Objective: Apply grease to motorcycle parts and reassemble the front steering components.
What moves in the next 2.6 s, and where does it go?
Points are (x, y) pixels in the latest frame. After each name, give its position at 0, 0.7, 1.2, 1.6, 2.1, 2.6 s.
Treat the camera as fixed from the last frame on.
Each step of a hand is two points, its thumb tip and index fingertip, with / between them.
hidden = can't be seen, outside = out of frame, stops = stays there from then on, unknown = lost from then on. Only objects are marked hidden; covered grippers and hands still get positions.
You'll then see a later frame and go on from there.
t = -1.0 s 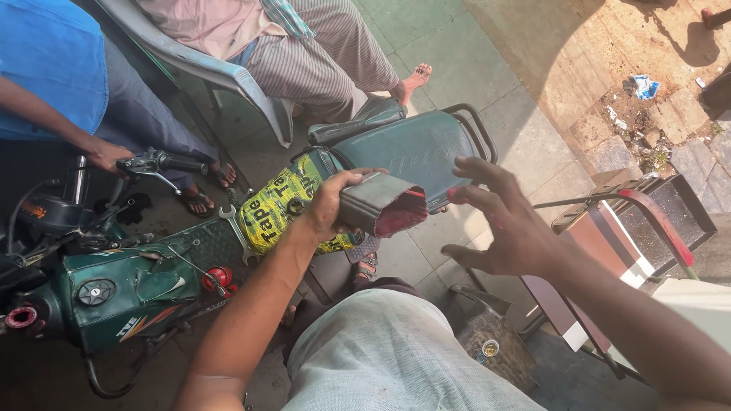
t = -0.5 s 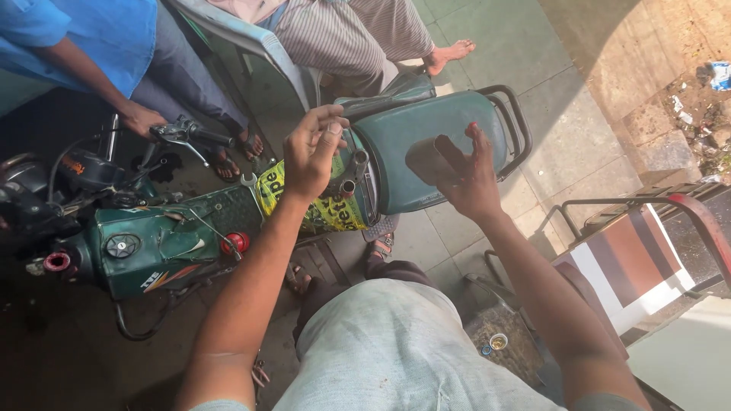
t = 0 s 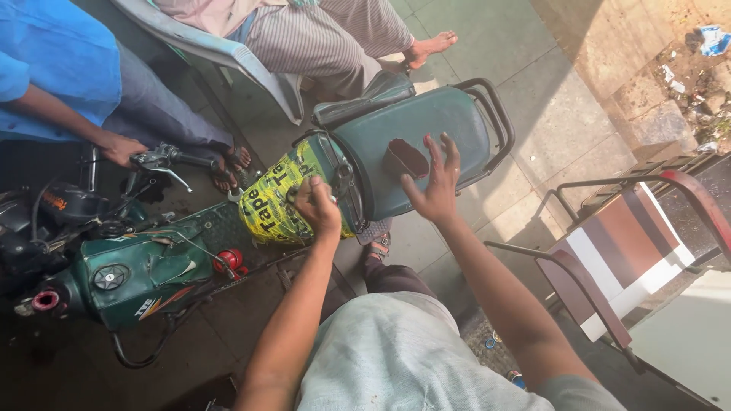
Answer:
steering stem with black fork clamp: (343, 194) (235, 318) outside outside outside outside
left hand: (320, 179)/(326, 196) (72, 317)/(196, 320) outside outside/(208, 410) outside outside/(193, 410)
right hand: (404, 180)/(428, 140) (370, 282)/(329, 222) (307, 316)/(250, 250) (302, 303)/(285, 264) (302, 314)/(247, 262) (270, 313)/(262, 251)

